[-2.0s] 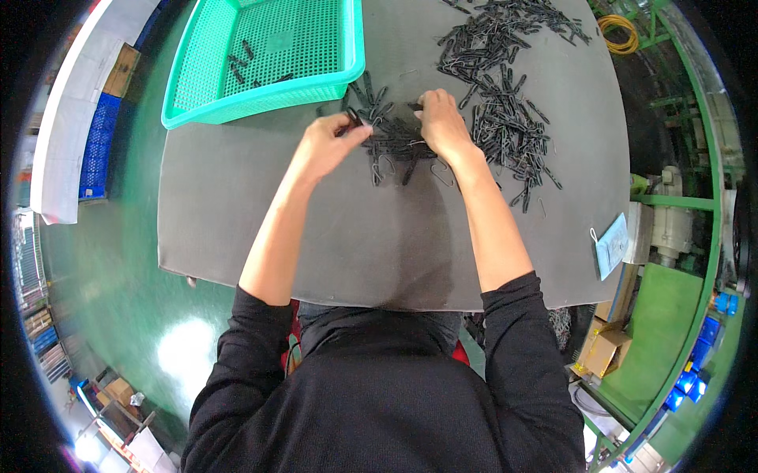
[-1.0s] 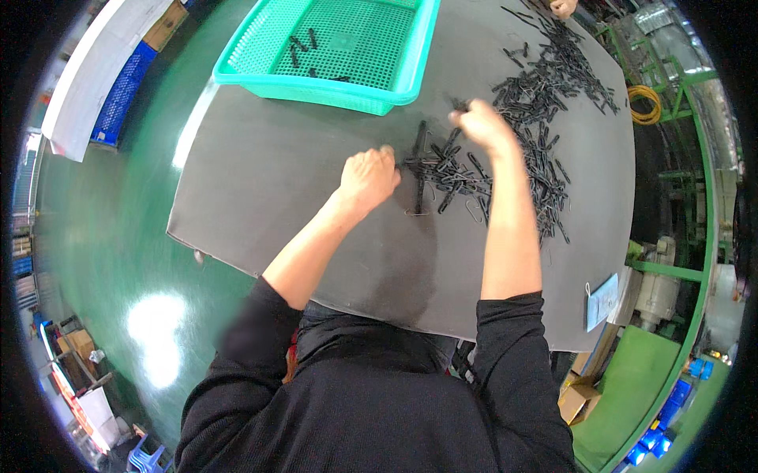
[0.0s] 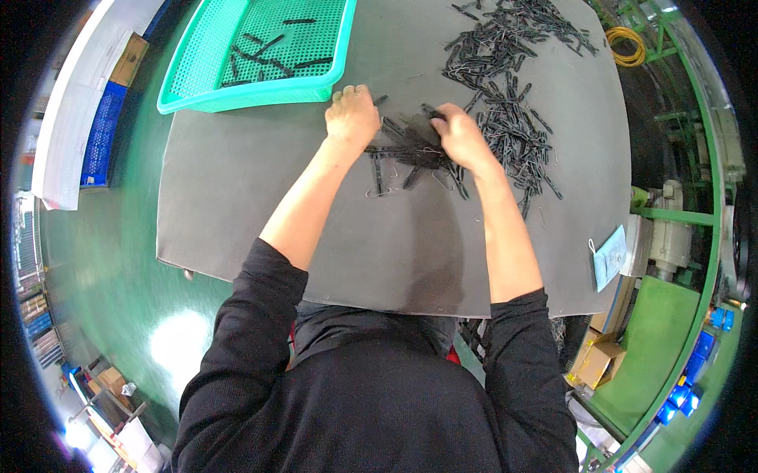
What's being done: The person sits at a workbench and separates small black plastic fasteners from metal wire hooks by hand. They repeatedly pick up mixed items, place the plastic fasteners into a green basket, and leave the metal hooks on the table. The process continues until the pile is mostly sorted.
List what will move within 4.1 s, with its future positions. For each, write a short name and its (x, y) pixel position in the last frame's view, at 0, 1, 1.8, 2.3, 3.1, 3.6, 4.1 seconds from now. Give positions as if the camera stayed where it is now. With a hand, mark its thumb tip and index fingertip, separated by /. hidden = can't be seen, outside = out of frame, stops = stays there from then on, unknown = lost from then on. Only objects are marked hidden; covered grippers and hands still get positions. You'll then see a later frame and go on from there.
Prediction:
bunch of black plastic fasteners: (377, 103) (351, 128) (335, 134) (370, 159) hidden hidden hidden
bunch of black plastic fasteners: (434, 114) (453, 116) (461, 115) (381, 116) hidden hidden hidden
left hand: (373, 108)/(362, 101) (356, 136)/(351, 129) (350, 121)/(355, 124) (366, 172)/(354, 160) (396, 182)/(380, 172) (423, 176)/(414, 163) (400, 150)/(399, 137)
right hand: (434, 120)/(437, 112) (442, 125)/(461, 126) (443, 115)/(442, 118) (387, 137)/(398, 126) (443, 169)/(440, 150) (496, 133)/(491, 129) (506, 147)/(515, 102)

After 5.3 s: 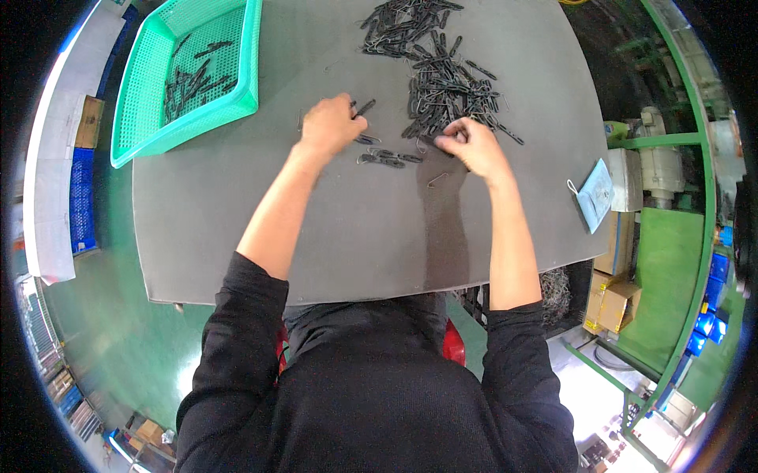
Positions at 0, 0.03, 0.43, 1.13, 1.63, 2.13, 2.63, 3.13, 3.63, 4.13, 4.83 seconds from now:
bunch of black plastic fasteners: (361, 109) (356, 107) (410, 115) (340, 120) (301, 62) hidden hidden hidden hidden hidden hidden
bunch of black plastic fasteners: (448, 138) (444, 141) (481, 165) (434, 148) (432, 149) hidden hidden hidden hidden hidden hidden
bunch of black plastic fasteners: hidden hidden hidden hidden hidden hidden (328, 150) (334, 149) (302, 137) (351, 89) (363, 82)
black plastic fastener: hidden hidden hidden hidden (337, 135) (337, 135) (356, 121) (392, 144) hidden hidden hidden
heap of black fasteners and wire hooks: (451, 95) (451, 95) (451, 95) (451, 95) (451, 95) (451, 95) (451, 95) (451, 95) (453, 104) (433, 133) (433, 133)
left hand: (360, 120)/(349, 115) (355, 119)/(347, 116) (416, 125)/(402, 113) (340, 130)/(337, 121) (287, 76)/(276, 66) (272, 138)/(265, 134) (316, 152)/(316, 139) (323, 120)/(343, 125) (296, 70)/(311, 72) (373, 85)/(372, 87) (443, 91)/(440, 82)
right hand: (444, 139)/(450, 134) (438, 146)/(446, 137) (467, 148)/(463, 145) (411, 162)/(424, 154) (418, 160)/(431, 155) (265, 21)/(295, 4) (356, 117)/(363, 112) (380, 154)/(393, 148) (422, 106)/(452, 85) (487, 90)/(489, 95) (446, 45)/(462, 46)

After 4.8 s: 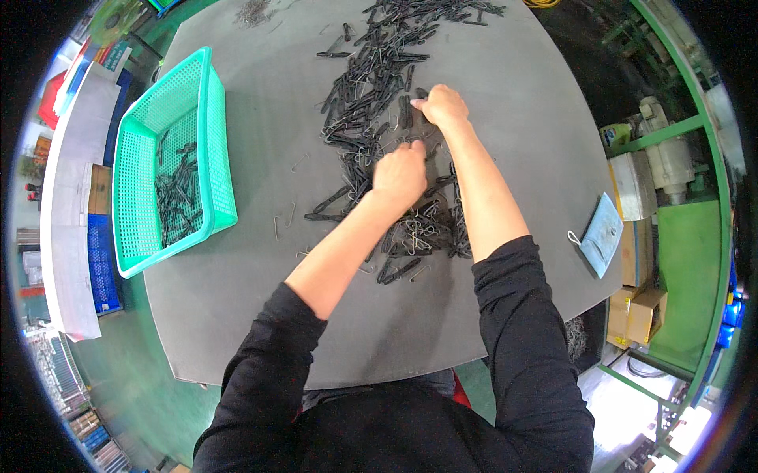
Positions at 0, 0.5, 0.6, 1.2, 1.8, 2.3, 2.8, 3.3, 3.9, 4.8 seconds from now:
bunch of black plastic fasteners: (329, 183) (338, 174) (335, 178) (306, 185) hidden hidden hidden hidden hidden hidden
bunch of black plastic fasteners: (422, 95) (409, 107) (412, 109) hidden hidden hidden hidden hidden hidden hidden
bunch of black plastic fasteners: hidden hidden hidden hidden hidden hidden hidden (344, 178) (360, 171) (424, 176)
bunch of black plastic fasteners: hidden hidden hidden hidden hidden hidden hidden (467, 166) (501, 177) (518, 164)
left hand: (421, 165)/(416, 154) (344, 147)/(355, 145) (341, 153)/(351, 149) (308, 185)/(318, 171) (214, 215)/(190, 189) (268, 255)/(270, 240) (350, 188)/(342, 176) (339, 186)/(334, 180) (369, 180)/(363, 164) (422, 162)/(427, 162)
right hand: (421, 104)/(439, 99) (407, 107)/(426, 92) (412, 110)/(424, 96) (416, 109)/(422, 107) (446, 89)/(457, 81) (229, 110)/(247, 77) (458, 134)/(482, 125) (462, 169)/(464, 157) (491, 174)/(494, 180) (506, 148)/(499, 152)

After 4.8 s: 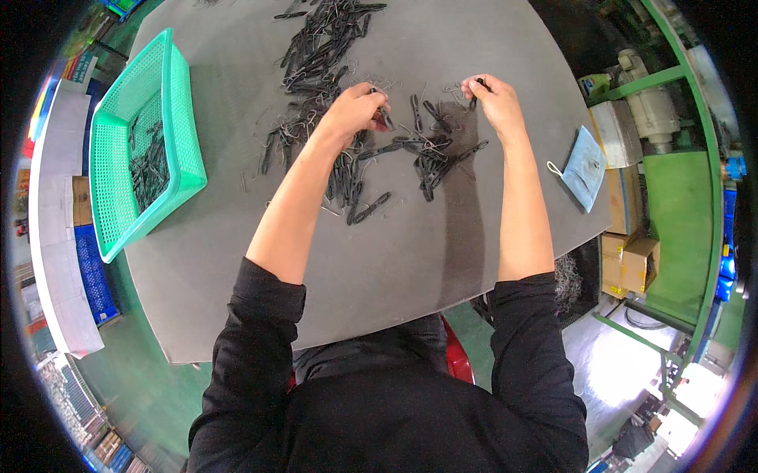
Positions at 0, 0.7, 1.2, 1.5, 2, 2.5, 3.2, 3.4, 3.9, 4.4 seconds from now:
bunch of black plastic fasteners: (381, 114) (370, 108) (360, 139) (360, 146) (364, 121) (214, 95) hidden hidden hidden hidden
bunch of black plastic fasteners: (477, 92) (472, 149) (457, 134) (468, 117) (407, 125) (418, 119) (156, 138) hidden hidden hidden
bunch of black plastic fasteners: hidden hidden hidden hidden hidden hidden hidden hidden (404, 173) (446, 161)
bunch of black plastic fasteners: hidden hidden hidden hidden hidden hidden hidden hidden (428, 116) (474, 137)
left hand: (377, 100)/(383, 100) (384, 95)/(385, 92) (376, 149)/(368, 147) (371, 123)/(379, 125) (395, 145)/(388, 130) (196, 63)/(219, 71) (153, 186)/(155, 171) (282, 185)/(286, 174) (397, 176)/(398, 163) (439, 171)/(430, 160)
right hand: (463, 78)/(456, 83) (470, 153)/(475, 141) (440, 139)/(444, 133) (449, 115)/(452, 117) (414, 129)/(421, 119) (428, 129)/(436, 124) (129, 109)/(133, 79) (267, 72)/(272, 56) (427, 129)/(431, 124) (469, 138)/(466, 142)

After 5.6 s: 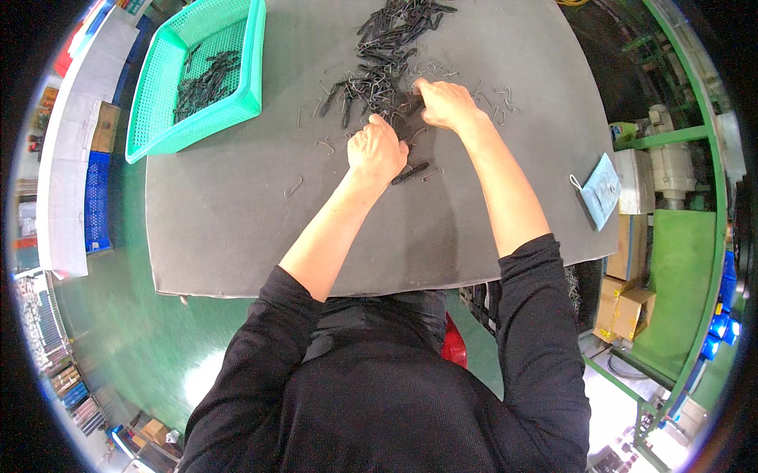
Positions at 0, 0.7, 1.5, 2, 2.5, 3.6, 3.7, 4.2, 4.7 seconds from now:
bunch of black plastic fasteners: hidden (352, 146) (404, 182) hidden hidden hidden hidden hidden hidden
bunch of black plastic fasteners: (418, 95) (439, 141) (408, 139) hidden hidden hidden hidden hidden hidden
bunch of black plastic fasteners: hidden hidden hidden hidden hidden (331, 84) (335, 85) (356, 90) hidden
bunch of black plastic fasteners: hidden hidden hidden hidden hidden hidden (444, 83) (483, 89) hidden
left hand: (401, 144)/(373, 134) (367, 136)/(367, 140) (397, 190)/(384, 179) (166, 80)/(154, 71) (361, 98)/(362, 84) (342, 85)/(346, 85) (371, 83)/(367, 83) (376, 85)/(377, 87) (417, 78)/(398, 72)
right hand: (430, 108)/(424, 94) (437, 133)/(428, 130) (412, 152)/(416, 140) (220, 37)/(228, 16) (384, 106)/(386, 87) (417, 98)/(419, 89) (440, 97)/(442, 92) (475, 101)/(477, 97) (498, 133)/(498, 126)

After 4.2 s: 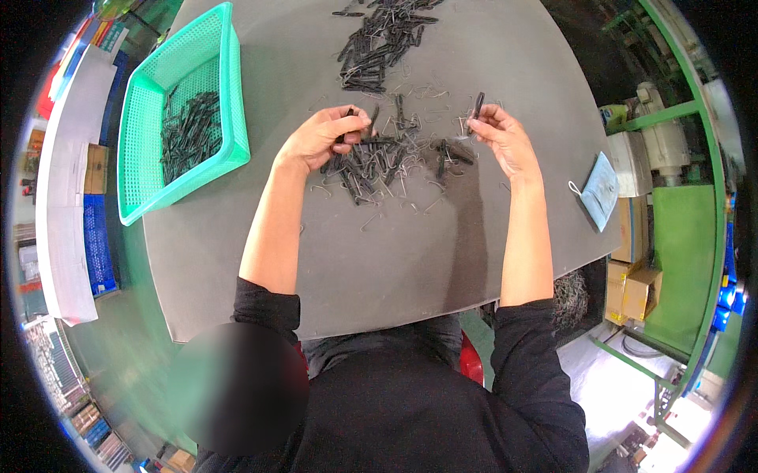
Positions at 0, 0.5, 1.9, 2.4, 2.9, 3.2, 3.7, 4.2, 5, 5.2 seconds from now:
bunch of black plastic fasteners: (346, 127) hidden (385, 136) (413, 153) (355, 137) (309, 158) (327, 142) (369, 121) (326, 148) (339, 139)
bunch of black plastic fasteners: (477, 109) hidden (463, 135) (501, 173) (440, 157) (420, 161) (456, 161) (455, 176) (432, 130) (448, 136)
left hand: (366, 120)/(367, 120) (407, 100)/(387, 95) (395, 121)/(402, 123) (429, 154)/(421, 152) (384, 142)/(379, 139) (325, 125)/(328, 126) (337, 111)/(344, 110) (379, 138)/(372, 127) (333, 137)/(319, 137) (341, 142)/(328, 140)
right hand: (470, 123)/(471, 118) (497, 155)/(495, 146) (461, 141)/(469, 138) (499, 143)/(491, 143) (424, 162)/(431, 160) (413, 164)/(411, 162) (431, 172)/(436, 164) (431, 183)/(440, 180) (419, 141)/(424, 132) (426, 122)/(433, 124)

